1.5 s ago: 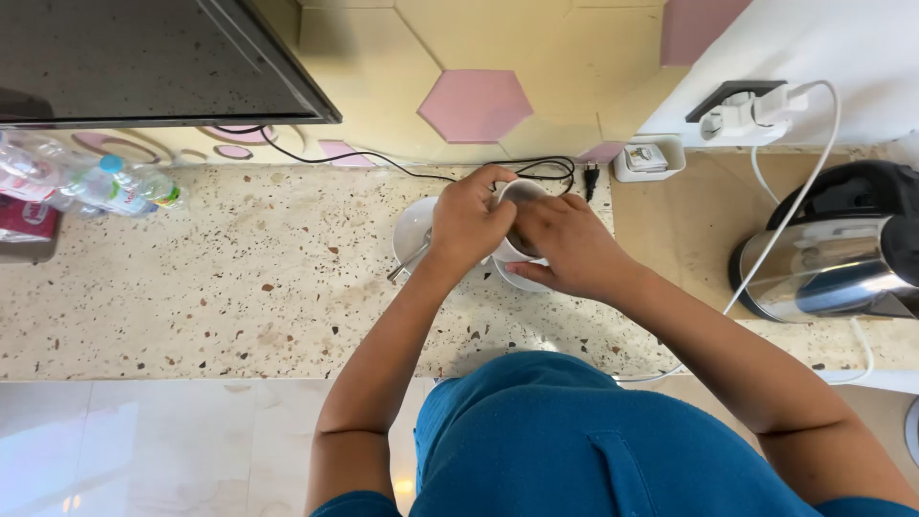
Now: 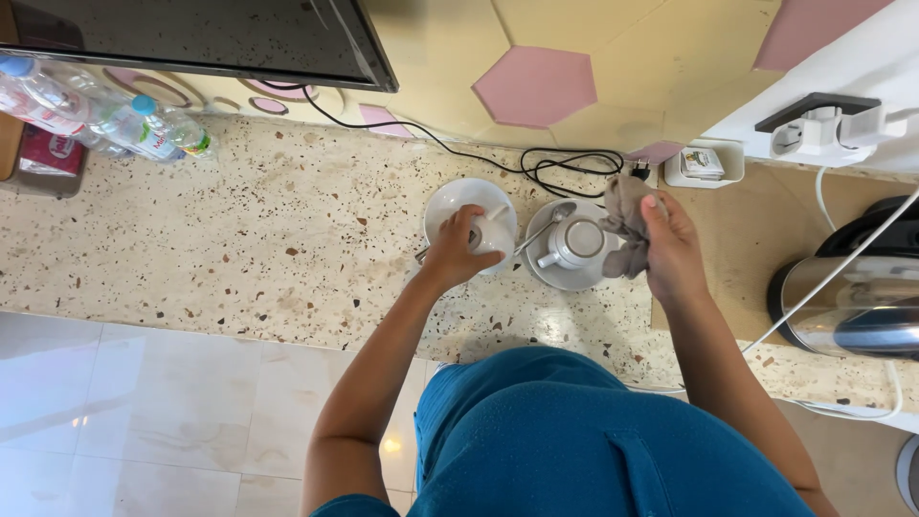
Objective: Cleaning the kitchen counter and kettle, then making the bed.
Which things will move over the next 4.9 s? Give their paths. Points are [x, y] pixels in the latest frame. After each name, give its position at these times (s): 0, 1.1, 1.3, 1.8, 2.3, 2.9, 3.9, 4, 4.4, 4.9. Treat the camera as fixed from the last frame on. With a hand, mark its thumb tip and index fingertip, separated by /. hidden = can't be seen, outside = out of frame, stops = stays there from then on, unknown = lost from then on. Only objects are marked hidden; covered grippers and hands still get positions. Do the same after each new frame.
white cup: [487, 237] [491, 230] [486, 226] [482, 220] [471, 221] [474, 213] [476, 192] stops
white cup: [577, 243] [577, 243] [577, 243] [577, 243] [577, 243] [571, 231] [574, 203] stops
white saucer: [468, 218] [468, 218] [468, 218] [468, 218] [468, 218] [468, 213] [474, 195] stops
white saucer: [570, 247] [570, 247] [570, 247] [570, 247] [570, 247] [561, 233] [569, 207] stops
metal teaspoon: [424, 253] [424, 253] [424, 253] [424, 253] [424, 253] [438, 186] [451, 167] [452, 167] [450, 171] [451, 176]
metal teaspoon: [543, 230] [543, 230] [543, 230] [543, 230] [543, 230] [538, 218] [540, 195] [541, 194] [542, 192] [545, 204]
grey-brown cleaning cloth: [627, 225] [641, 236] [641, 236] [643, 243] [611, 310] [599, 293] [594, 262] [595, 259] [595, 261] [676, 333]
left hand: [501, 258]/[480, 211] [493, 256]/[490, 208] [489, 252]/[491, 204] [486, 250]/[489, 195] [451, 257]/[440, 277] [451, 242]/[450, 236] [449, 220]/[449, 216] [450, 221]/[450, 216] [450, 224]/[449, 220] [484, 269]/[470, 253]
right hand: [652, 200]/[631, 202] [667, 214]/[646, 208] [666, 214]/[644, 208] [669, 219]/[646, 218] [611, 278]/[613, 278] [601, 260]/[593, 265] [603, 227]/[598, 231] [605, 225]/[598, 229] [608, 225]/[600, 232] [718, 303]/[681, 300]

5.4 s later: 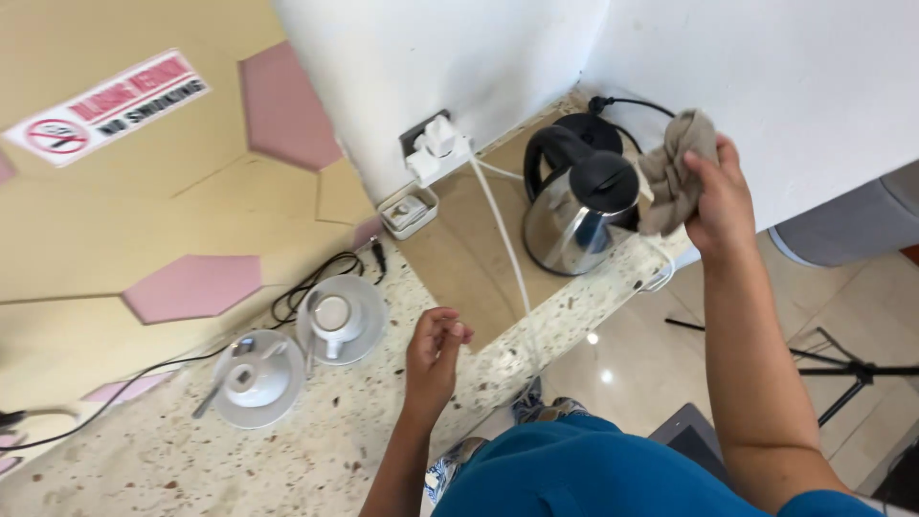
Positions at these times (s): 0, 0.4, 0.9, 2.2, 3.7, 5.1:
grey-brown cleaning cloth: [675, 172] [590, 169] [599, 184] [590, 160] [599, 139] outside
steel electric kettle with black handle: [579, 208] [579, 208] [579, 208] [622, 210] outside outside
round black kettle base with cord: [586, 141] [586, 141] [586, 141] [572, 151] [504, 71] [146, 506]
left hand: [456, 327]/[454, 315] [539, 301]/[537, 293] [563, 230]/[557, 220] [624, 227]/[592, 239] outside outside
right hand: [693, 155]/[698, 129] [604, 176]/[590, 165] [597, 217]/[585, 204] [585, 154]/[588, 131] [585, 72]/[571, 83] outside/[144, 498]

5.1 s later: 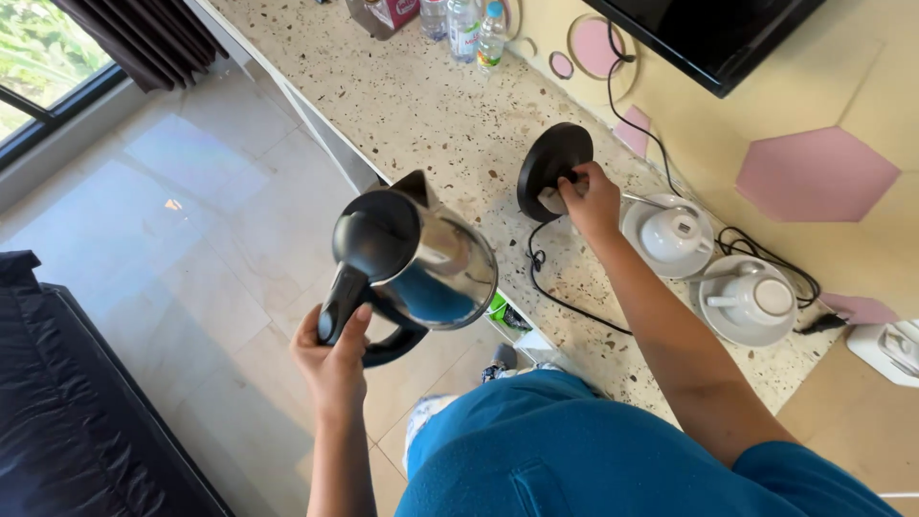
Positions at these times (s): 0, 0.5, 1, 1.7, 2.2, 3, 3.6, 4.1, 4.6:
grey-brown cleaning cloth: [556, 198] [563, 182] [463, 90] [445, 82] [535, 147] [526, 124] [344, 35] [389, 19] [412, 57]
steel electric kettle with black handle: [414, 261] [461, 186] [466, 160] [460, 153] [482, 142] stops
round black kettle base with cord: [554, 169] [564, 174] [579, 172] stops
left hand: [365, 306]/[353, 310] [424, 197]/[408, 201] [443, 152]/[427, 148] [436, 142]/[417, 139] [442, 146]/[423, 145] [426, 156]/[420, 130] [284, 24]/[281, 13] outside outside
right hand: [562, 178]/[577, 170] [569, 165]/[586, 162] [468, 113]/[461, 85] [443, 95]/[452, 79] [541, 143]/[527, 140] [546, 126]/[551, 100] [363, 4]/[362, 8] [381, 3]/[417, 3] [413, 37]/[441, 48]

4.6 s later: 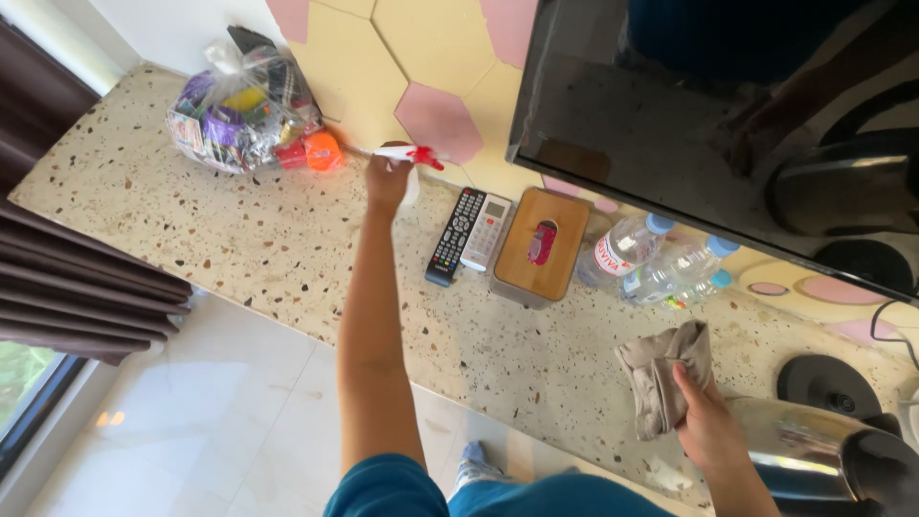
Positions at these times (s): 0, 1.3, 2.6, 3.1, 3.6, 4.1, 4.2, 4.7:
grey-brown cleaning cloth: [666, 373] [783, 403] [780, 479] outside [882, 469] [851, 488] [825, 450] outside
steel electric kettle with black handle: [816, 457] [816, 457] [816, 457] [816, 457] [788, 467] [786, 485] [797, 487] [795, 476]
white spray bottle with red trigger: [402, 169] [679, 469] [503, 344] [494, 355] stops
left hand: [412, 163]/[406, 148] [729, 482]/[736, 448] [529, 328]/[517, 301] [579, 418]/[536, 369] outside outside outside outside
right hand: [685, 367]/[681, 343] [838, 408]/[775, 372] [859, 484]/[800, 437] outside [868, 489]/[899, 456] [865, 514]/[861, 489] [833, 469]/[833, 464] outside

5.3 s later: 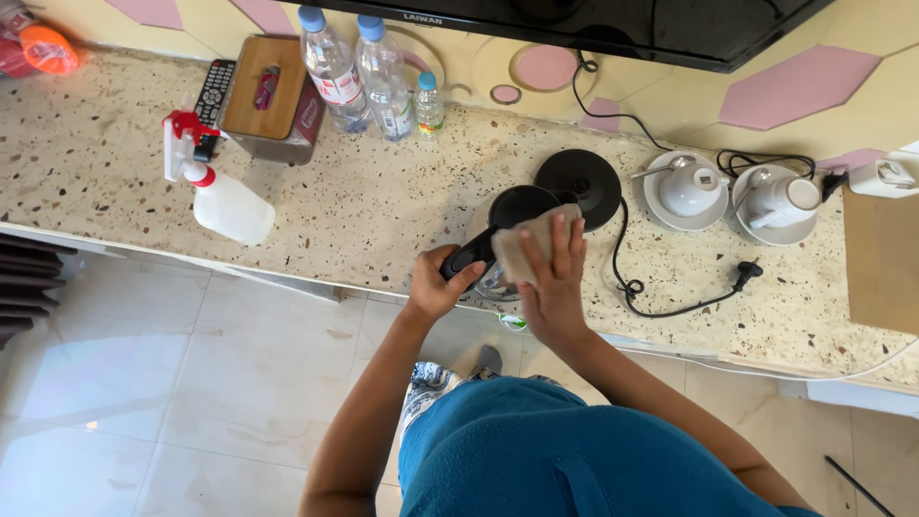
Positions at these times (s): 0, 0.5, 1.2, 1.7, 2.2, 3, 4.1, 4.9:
grey-brown cleaning cloth: [531, 241] [488, 200] [539, 209] [561, 226] [510, 193] [514, 195] [488, 257] [497, 154]
steel electric kettle with black handle: [510, 241] [505, 253] [508, 240] [518, 228] [487, 229] [472, 226] [438, 193] [428, 207]
left hand: [480, 265]/[461, 274] [450, 246]/[448, 276] [443, 237]/[445, 273] [427, 238]/[438, 268] [391, 233]/[402, 267] [389, 235]/[400, 266] [410, 230]/[424, 261] [389, 207]/[394, 247]
right hand: [518, 271]/[525, 231] [487, 209]/[488, 202] [524, 232]/[514, 204] [562, 238]/[557, 215] [527, 192]/[498, 186] [528, 205]/[505, 203] [475, 256]/[507, 248] [505, 160]/[501, 162]

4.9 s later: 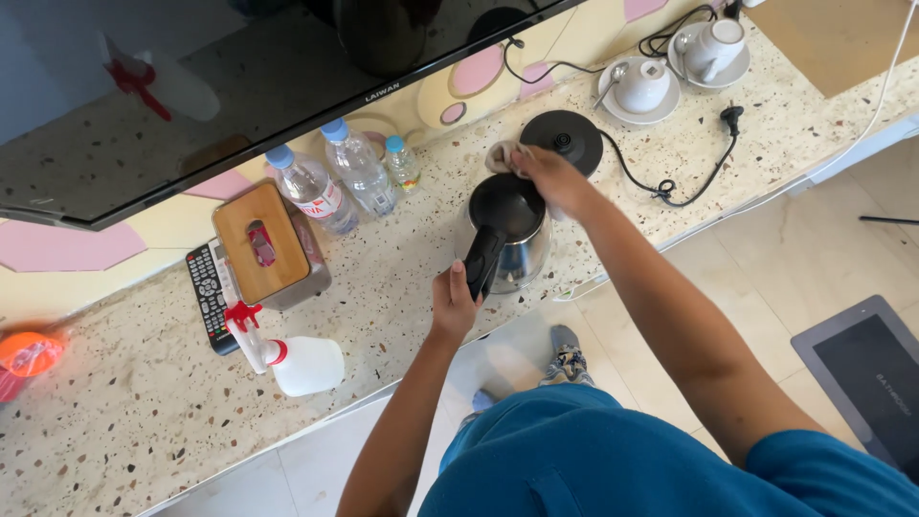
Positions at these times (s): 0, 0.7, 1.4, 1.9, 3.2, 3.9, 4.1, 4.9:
grey-brown cleaning cloth: [504, 157] [476, 192] [549, 193] [548, 229] [569, 248] [558, 226] [558, 213] [475, 160]
steel electric kettle with black handle: [507, 230] [516, 246] [529, 241] [526, 243] [539, 235] [533, 238] [518, 246] [510, 237]
left hand: [457, 259]/[477, 290] [452, 256]/[468, 285] [417, 183]/[418, 190] [545, 222]/[466, 222] [536, 221]/[475, 218] [537, 216]/[467, 195] [531, 228]/[470, 180] [545, 233]/[484, 207]
right hand: [518, 155]/[509, 161] [478, 196]/[473, 192] [558, 182]/[539, 183] [567, 230]/[540, 206] [571, 261]/[557, 227] [522, 192]/[503, 202] [557, 187]/[540, 194] [470, 150]/[461, 155]

